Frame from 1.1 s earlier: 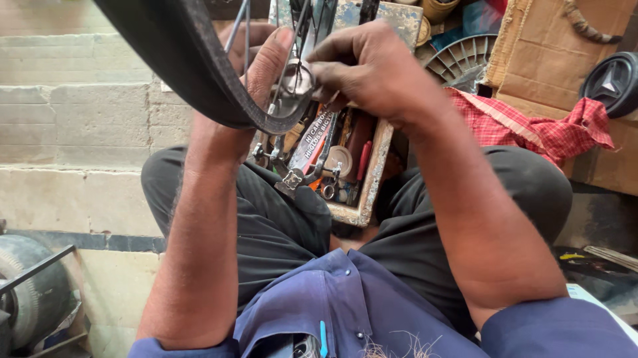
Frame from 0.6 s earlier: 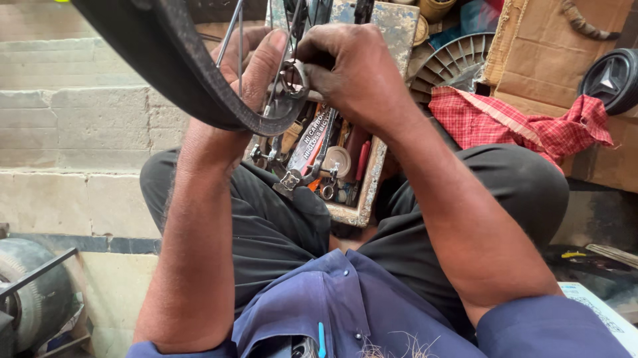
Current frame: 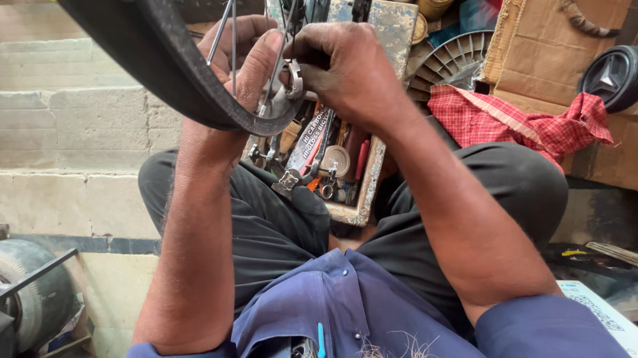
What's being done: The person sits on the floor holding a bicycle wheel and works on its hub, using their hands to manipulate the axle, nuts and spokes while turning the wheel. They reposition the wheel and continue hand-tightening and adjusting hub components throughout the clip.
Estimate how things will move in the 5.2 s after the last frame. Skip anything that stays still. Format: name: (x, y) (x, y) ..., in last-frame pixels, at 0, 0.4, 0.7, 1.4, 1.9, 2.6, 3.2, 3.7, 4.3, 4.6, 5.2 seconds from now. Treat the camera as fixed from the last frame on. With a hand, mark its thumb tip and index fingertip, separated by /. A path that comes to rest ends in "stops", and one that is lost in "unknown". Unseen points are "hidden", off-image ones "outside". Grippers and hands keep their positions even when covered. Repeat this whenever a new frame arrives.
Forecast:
black spoked bicycle wheel: (197, 62) (192, 59) (188, 59) (185, 62) (178, 50) (174, 47) (180, 51) (180, 53) (181, 55) (184, 57) (191, 60)
round silver spoke wrench: (292, 79) (287, 79) (283, 75) (278, 76) (281, 87) (313, 47) (291, 75) (289, 75) (283, 74) (294, 74) (294, 76)
left hand: (275, 40)/(272, 29) (267, 39)/(271, 22) (270, 36)/(269, 13) (243, 30)/(263, 44) (270, 49)/(281, 61) (258, 39)/(265, 40) (267, 45)/(272, 37) (267, 45)/(268, 31) (266, 51)/(267, 31) (268, 51)/(271, 33) (265, 49)/(262, 22)
right hand: (293, 69)/(289, 50) (302, 107)/(281, 64) (286, 66)/(277, 52) (285, 82)/(275, 52) (283, 94)/(283, 76) (303, 42)/(297, 29) (304, 75)/(287, 55) (289, 76)/(286, 52) (286, 77)/(284, 61) (306, 71)/(293, 55) (299, 79)/(286, 58)

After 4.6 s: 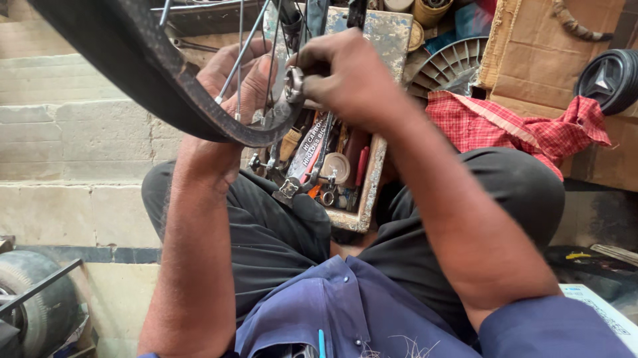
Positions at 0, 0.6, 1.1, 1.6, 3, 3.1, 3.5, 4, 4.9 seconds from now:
black spoked bicycle wheel: (185, 72) (193, 74) (198, 74) (205, 71) (257, 55) (253, 58) stops
left hand: (266, 63)/(270, 46) (264, 62)/(261, 36) (265, 66)/(260, 36) (266, 63)/(261, 36) (290, 68)/(285, 55) (288, 65)/(275, 43) (285, 62)/(271, 29) (285, 62)/(268, 34) (286, 61)/(266, 32)
right hand: (305, 81)/(292, 66) (298, 89)/(285, 70) (300, 92)/(298, 74) (300, 91)/(283, 72) (306, 88)/(304, 72) (299, 84)/(306, 73) (313, 86)/(304, 68) (307, 89)/(297, 67) (306, 89)/(302, 73)

